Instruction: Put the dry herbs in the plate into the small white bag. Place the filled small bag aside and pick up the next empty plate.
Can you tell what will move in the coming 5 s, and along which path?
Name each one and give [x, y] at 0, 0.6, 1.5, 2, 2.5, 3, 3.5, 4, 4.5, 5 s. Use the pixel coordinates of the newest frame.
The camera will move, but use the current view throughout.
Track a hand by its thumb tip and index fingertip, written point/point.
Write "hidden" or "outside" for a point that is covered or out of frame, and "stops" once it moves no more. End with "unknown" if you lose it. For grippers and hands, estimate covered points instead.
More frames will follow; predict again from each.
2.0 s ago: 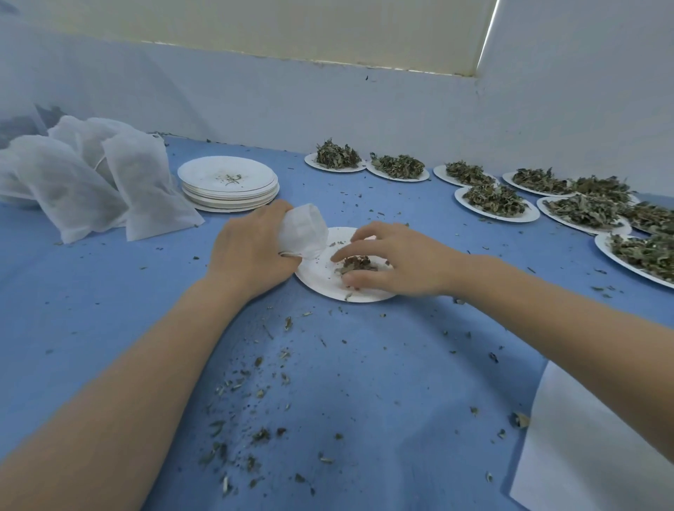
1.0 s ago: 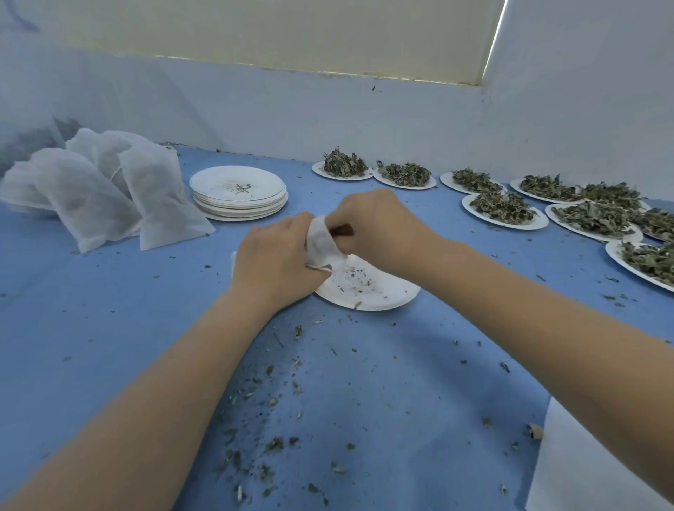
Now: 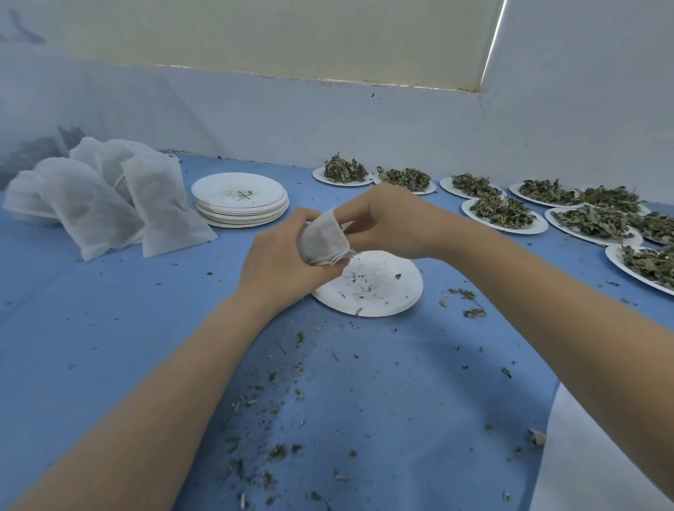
small white drawstring bag: [319, 240] [297, 238] [170, 197] [159, 198] stops
white paper plate: [368, 281] [357, 275] [240, 189] stops
white paper plate: [504, 217] [504, 217] [504, 217] [504, 217] [504, 217] [498, 219] [506, 213] [371, 259] [393, 292] [393, 292]
small white drawstring bag: [598, 469] [598, 469] [598, 469] [598, 469] [598, 469] [598, 469] [598, 469] [598, 469] [598, 469] [559, 366]
pile of dry herbs: [502, 212] [502, 212] [502, 212] [502, 212] [502, 212] [513, 208] [518, 202] [372, 253] [384, 283] [384, 283]
left hand: [350, 256]/[328, 224] [312, 257]/[295, 228] [175, 207]/[127, 172] [227, 203]/[189, 155] [463, 207]/[431, 192] [478, 213]/[462, 210] [468, 222]/[445, 196] [316, 279]/[302, 260] [394, 297]/[397, 258] [497, 301]/[488, 292]
right hand: [331, 248]/[305, 235] [341, 317]/[385, 236] [213, 205]/[266, 185] [233, 197]/[283, 165] [474, 202]/[503, 199] [488, 231]/[539, 212] [479, 231]/[538, 204] [337, 299]/[401, 236] [406, 315]/[450, 302] [537, 339]/[556, 306]

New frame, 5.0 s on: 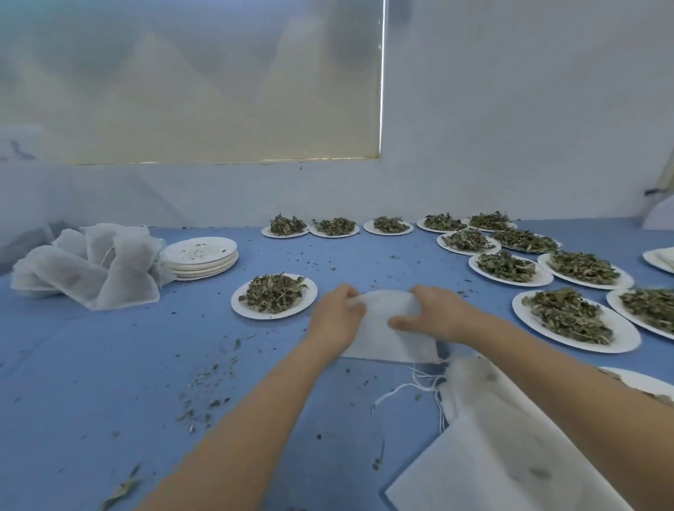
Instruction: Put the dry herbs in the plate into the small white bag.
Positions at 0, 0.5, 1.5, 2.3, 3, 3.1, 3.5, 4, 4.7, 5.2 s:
small white drawstring bag: [386, 328] [272, 277] [263, 269] [250, 259] [249, 262] [230, 270] [208, 290] [223, 294] [233, 290] [238, 285]
left hand: [359, 297]/[357, 294] [285, 232]/[271, 215] [264, 216]/[269, 217] [289, 277]/[293, 219] [260, 272]/[268, 242] [239, 284]/[245, 243] [225, 290]/[218, 258] [240, 292]/[232, 262] [254, 288]/[240, 264] [256, 289]/[245, 258]
right hand: [386, 317]/[407, 298] [284, 258]/[297, 237] [260, 228]/[256, 233] [278, 228]/[245, 242] [267, 211]/[259, 246] [269, 226]/[268, 242] [274, 288]/[279, 271] [271, 266]/[270, 256] [253, 277]/[250, 267] [250, 270]/[260, 248]

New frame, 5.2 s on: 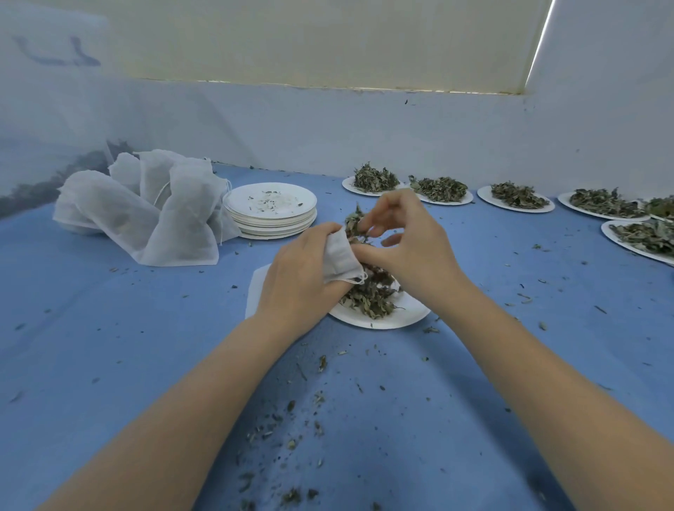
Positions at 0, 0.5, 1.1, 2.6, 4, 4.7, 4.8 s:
pile of dry herbs: [368, 276] [366, 278] [372, 295] [369, 265] [369, 286] stops
left hand: [349, 274]/[338, 225] [345, 259]/[326, 216] [351, 275]/[334, 225] [315, 276]/[310, 228] [348, 274]/[335, 233] [320, 270]/[316, 219] [318, 272]/[312, 221]
right hand: [348, 247]/[369, 214] [344, 232]/[334, 215] [339, 262]/[320, 248] [375, 235]/[367, 220] [350, 258]/[336, 243] [364, 252]/[365, 236] [365, 281]/[390, 261]

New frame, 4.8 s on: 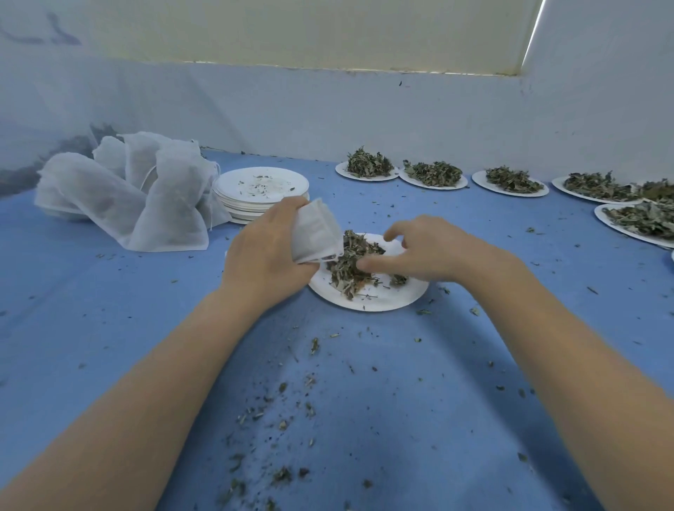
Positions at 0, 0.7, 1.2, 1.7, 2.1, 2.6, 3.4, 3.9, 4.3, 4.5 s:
small white drawstring bag: [311, 235] [306, 235] [314, 247] [324, 243] [336, 253] [335, 250] [301, 225] [306, 236] [321, 242] [319, 241]
pile of dry herbs: [357, 264] [346, 266] [362, 246] [357, 255] hidden hidden [347, 260] [360, 247] [351, 238] hidden
left hand: [310, 255]/[304, 204] [309, 258]/[300, 208] [305, 266]/[311, 218] [340, 262]/[327, 215] [351, 274]/[347, 222] [342, 264]/[344, 216] [295, 250]/[284, 204] [297, 256]/[289, 211] [318, 261]/[307, 216] [329, 260]/[314, 218]
right hand: [358, 264]/[383, 244] [349, 277]/[343, 264] [364, 235]/[352, 226] [344, 243]/[310, 234] [341, 257]/[347, 276] [339, 258]/[341, 270] [351, 248]/[335, 247] [366, 237]/[354, 235] [346, 234]/[331, 225] [327, 234]/[312, 222]

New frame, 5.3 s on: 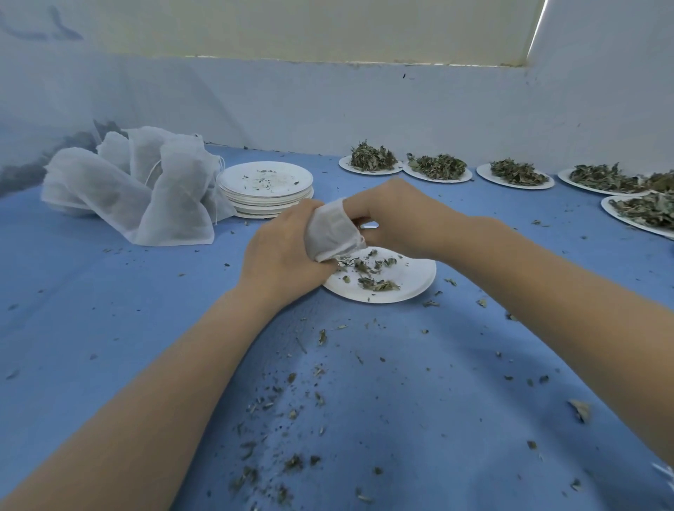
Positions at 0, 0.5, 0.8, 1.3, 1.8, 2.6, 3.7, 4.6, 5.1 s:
white paper plate: [377, 271] [377, 271] [377, 271] [377, 271] [377, 271] [377, 271] [377, 271] [363, 263] [268, 170]
small white drawstring bag: [330, 232] [326, 227] [323, 226] [313, 219] [300, 216] [309, 225] [303, 218] [297, 220] [190, 182]
left hand: [336, 255]/[328, 210] [341, 244]/[327, 205] [343, 239]/[324, 199] [330, 239]/[311, 187] [303, 236]/[287, 189] [312, 246]/[299, 203] [328, 235]/[305, 199] [320, 236]/[290, 212] [222, 186]/[166, 176]
right hand: [349, 231]/[332, 232] [347, 224]/[329, 226] [340, 226]/[318, 242] [325, 218]/[303, 216] [324, 260]/[331, 258] [357, 287]/[343, 274] [312, 218]/[282, 215] [345, 304]/[390, 217] [242, 191]/[306, 169]

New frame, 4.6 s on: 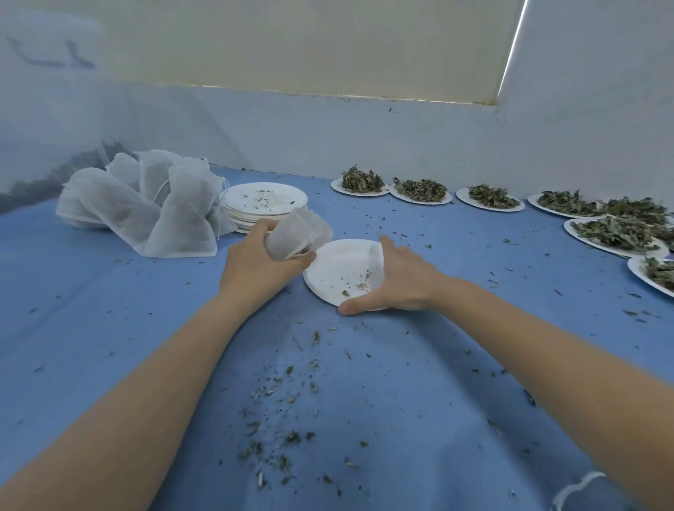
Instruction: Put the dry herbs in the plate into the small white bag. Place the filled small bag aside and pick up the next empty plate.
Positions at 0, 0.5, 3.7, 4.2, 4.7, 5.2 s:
white paper plate: [353, 274] [268, 191] [269, 197] stops
small white drawstring bag: [295, 235] [197, 201] stops
paper plate heaped with dry herbs: [360, 183] [360, 183] [388, 182] [402, 280] [406, 297] [406, 297]
left hand: [314, 250]/[289, 229] [227, 204]/[176, 194] [378, 215]/[370, 213] [378, 313]/[366, 306] [516, 379]/[493, 358] outside/[637, 481]
right hand: [336, 309]/[377, 235] [244, 209]/[302, 191] [398, 210]/[400, 213] [429, 316]/[431, 308] [560, 367]/[605, 393] outside/[673, 419]

